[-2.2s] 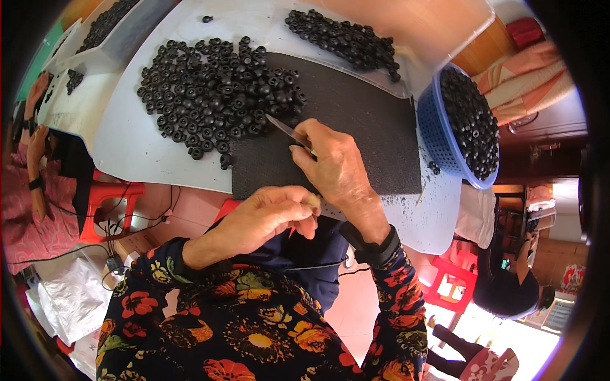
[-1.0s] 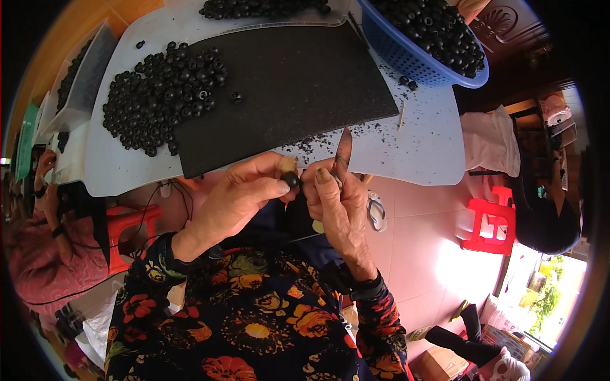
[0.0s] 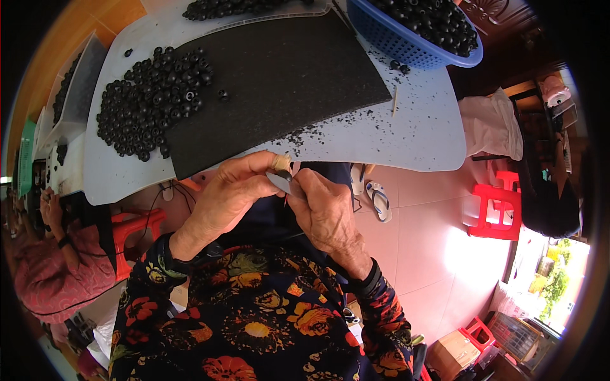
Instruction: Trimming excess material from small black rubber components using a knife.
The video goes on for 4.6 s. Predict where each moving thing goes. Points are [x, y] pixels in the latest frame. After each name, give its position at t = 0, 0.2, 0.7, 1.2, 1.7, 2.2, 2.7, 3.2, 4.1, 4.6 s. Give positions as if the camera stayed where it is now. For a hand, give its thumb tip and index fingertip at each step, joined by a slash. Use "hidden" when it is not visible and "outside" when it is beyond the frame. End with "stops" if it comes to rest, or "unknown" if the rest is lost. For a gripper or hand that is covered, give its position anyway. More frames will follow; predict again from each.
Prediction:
small knife with pale green handle: [289, 187] [290, 187] [290, 188] [327, 185] [331, 184] [325, 187] [268, 26] [272, 91] [331, 174] [304, 183]
small black rubber component: [284, 175] [285, 175] [285, 177] [296, 207] [292, 186] [296, 181] hidden hidden hidden hidden
small black rubber component: [223, 95] [223, 95] [223, 95] [223, 95] [223, 95] [223, 95] [223, 95] [245, 101] [290, 173] [288, 171]
left hand: [273, 186]/[293, 169] [275, 190]/[295, 171] [275, 190]/[294, 172] [286, 224]/[305, 211] [284, 196]/[299, 179] [286, 186]/[304, 174] [251, 153]/[264, 146] [237, 141]/[256, 144] [284, 179]/[299, 166] [282, 178]/[297, 167]
right hand: [288, 194]/[298, 185] [288, 194]/[299, 186] [289, 194]/[301, 187] [315, 183]/[319, 188] [306, 184]/[300, 192] [296, 183]/[296, 171] [243, 44]/[258, 26] [252, 115]/[257, 97] [299, 177]/[297, 164] [301, 188]/[307, 186]

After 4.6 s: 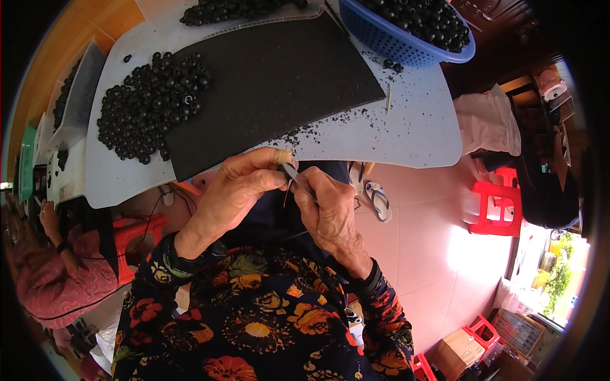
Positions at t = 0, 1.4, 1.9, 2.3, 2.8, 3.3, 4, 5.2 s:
small knife with pale green handle: [301, 182] [336, 183] [330, 186] [322, 181] [312, 177] [316, 205] [304, 199] [248, 64]
small black rubber component: [284, 170] [291, 186] [283, 184] [283, 180] [277, 186] [277, 217] [267, 207] hidden
left hand: [279, 177]/[293, 166] [282, 194]/[299, 179] [273, 192]/[292, 177] [275, 188]/[290, 180] [273, 194]/[285, 185] [273, 222]/[284, 207] [264, 210]/[290, 179] [236, 150]/[248, 143]
right hand: [298, 187]/[304, 185] [316, 182]/[306, 193] [305, 186]/[297, 197] [288, 187]/[293, 186] [288, 184]/[286, 197] [290, 211]/[286, 221] [274, 207]/[269, 192] [250, 78]/[257, 71]

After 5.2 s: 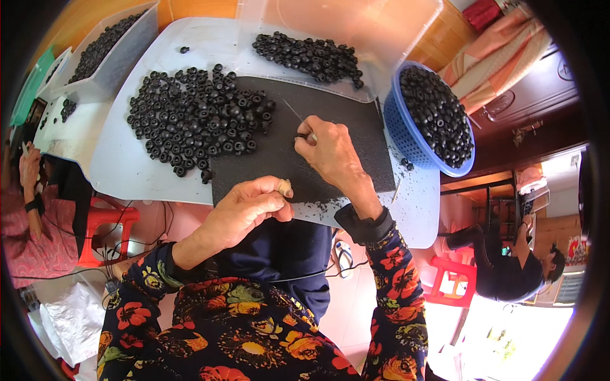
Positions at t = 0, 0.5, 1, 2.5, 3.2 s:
small knife with pale green handle: [305, 126] [316, 154] [305, 154] [304, 223] [305, 211]
small black rubber component: hidden [300, 154] [299, 163] [303, 212] [303, 227]
left hand: [280, 201]/[290, 198] [287, 192]/[298, 187] [280, 186]/[291, 183] [295, 217]/[307, 203] [296, 223]/[309, 216]
right hand: [303, 139]/[309, 134] [305, 171]/[313, 159] [300, 174]/[305, 157] [303, 231]/[313, 224] [302, 227]/[312, 224]

